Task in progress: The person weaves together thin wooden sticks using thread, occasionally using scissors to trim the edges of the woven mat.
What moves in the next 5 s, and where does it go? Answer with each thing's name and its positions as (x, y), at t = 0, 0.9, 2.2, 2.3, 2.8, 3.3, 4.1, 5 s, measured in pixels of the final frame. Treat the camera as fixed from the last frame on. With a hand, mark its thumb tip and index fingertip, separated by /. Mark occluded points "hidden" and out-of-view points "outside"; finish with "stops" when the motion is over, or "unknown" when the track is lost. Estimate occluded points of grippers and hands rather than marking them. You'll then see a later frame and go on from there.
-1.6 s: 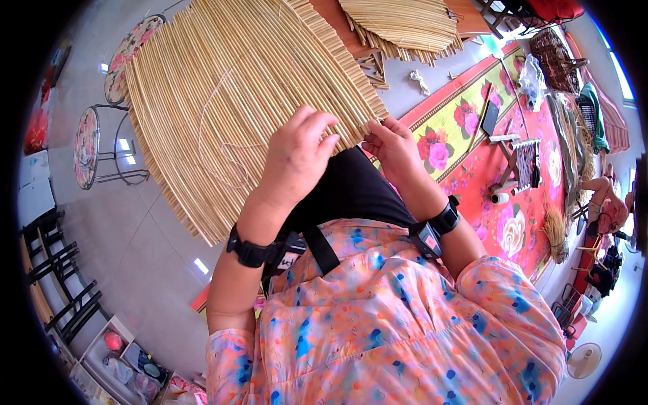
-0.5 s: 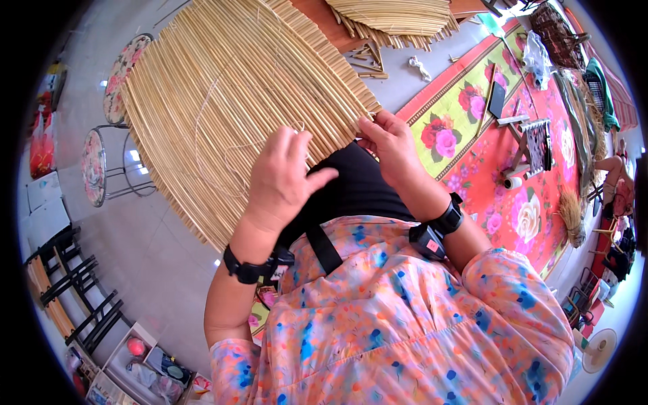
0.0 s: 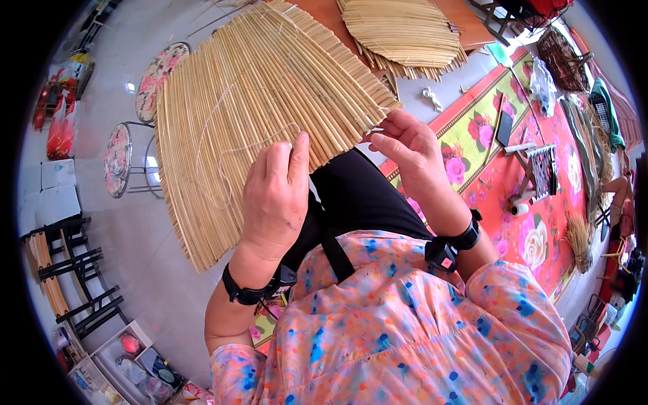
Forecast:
large rectangular woven stick mat: (265, 113) (199, 28) (268, 121) (270, 121) (271, 121) (264, 122) (256, 135) (247, 117)
white thread: (238, 147) (264, 34) (258, 149) (260, 148) (262, 147) (328, 140) (266, 156) (243, 135)
left hand: (298, 162)/(303, 133) (162, 92)/(159, 49) (361, 145)/(357, 146) (361, 145)/(356, 145) (355, 141)/(348, 138) (319, 126)/(315, 118) (200, 197)/(188, 185) (214, 107)/(206, 108)
right hand: (375, 134)/(366, 117) (274, 90)/(270, 85) (362, 152)/(367, 134) (362, 155)/(369, 137) (361, 152)/(367, 135) (363, 157)/(368, 141) (371, 160)/(369, 149) (375, 162)/(374, 152)

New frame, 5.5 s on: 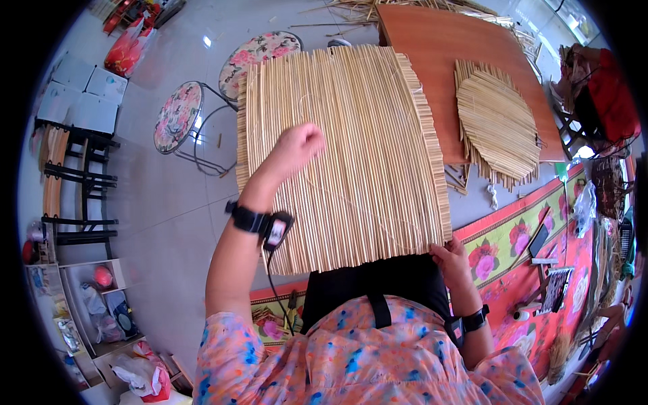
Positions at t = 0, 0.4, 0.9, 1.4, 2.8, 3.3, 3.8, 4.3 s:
large rectangular woven stick mat: (339, 152) (345, 157) (345, 158) (374, 173) (368, 184) (367, 185) (364, 185) (360, 184)
white thread: (314, 172) (335, 202) (359, 207) (386, 230) (359, 211) stops
left hand: (323, 140)/(319, 147) (283, 200)/(278, 189) (332, 178)/(324, 179) (384, 233)/(380, 240) (425, 229)/(420, 229) (426, 224)/(423, 225) (430, 228)/(427, 224) (429, 233)/(427, 227)
right hand: (432, 244)/(435, 236) (432, 245)/(433, 237) (443, 239)/(448, 230) (411, 239)/(389, 231) (436, 244)/(435, 236) (433, 241)/(433, 233) (423, 244)/(434, 231) (419, 244)/(434, 230)

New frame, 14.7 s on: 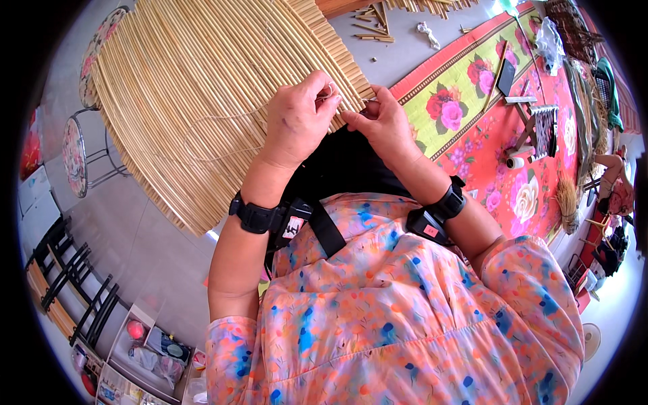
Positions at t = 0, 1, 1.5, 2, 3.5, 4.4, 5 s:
left hand: (339, 94)/(328, 91) (337, 92)/(329, 88) (333, 88)/(324, 85) (327, 90)/(319, 89) (355, 89)/(348, 83) (358, 85)/(353, 81) (359, 78)/(353, 73)
right hand: (342, 112)/(357, 91) (341, 113)/(358, 91) (349, 108)/(360, 91) (371, 99)/(378, 81) (368, 98)/(370, 94) (363, 103)/(357, 102) (359, 98)/(358, 105)

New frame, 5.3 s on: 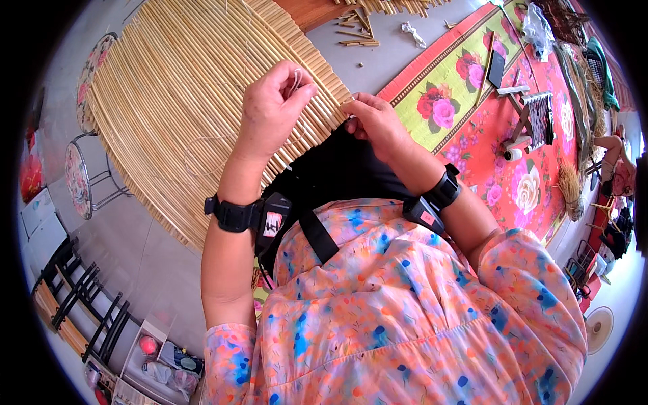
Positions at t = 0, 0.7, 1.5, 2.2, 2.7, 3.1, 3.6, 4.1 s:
large rectangular woven stick mat: (213, 99) (207, 108) (184, 109) (146, 133) (138, 141) (138, 144) stops
white thread: (215, 139) (214, 153) (218, 192) (149, 268) (142, 284) (145, 281) (144, 281) (147, 286)
metal sewing needle: hidden hidden (284, 203) (212, 259) (193, 261) (195, 254) (195, 259) (191, 270)
left hand: (313, 86)/(308, 86) (298, 109)/(292, 109) (209, 202)/(198, 200) (211, 272)/(195, 296) (207, 279)/(195, 307) (207, 273)/(195, 294) (205, 272)/(195, 294) (196, 280)/(188, 300)
right hand: (344, 105)/(342, 109) (329, 116)/(334, 126) (254, 77)/(250, 75) (158, 98)/(174, 101) (152, 115)/(162, 106) (149, 117)/(160, 112) (147, 118)/(157, 114) (146, 128)/(155, 122)

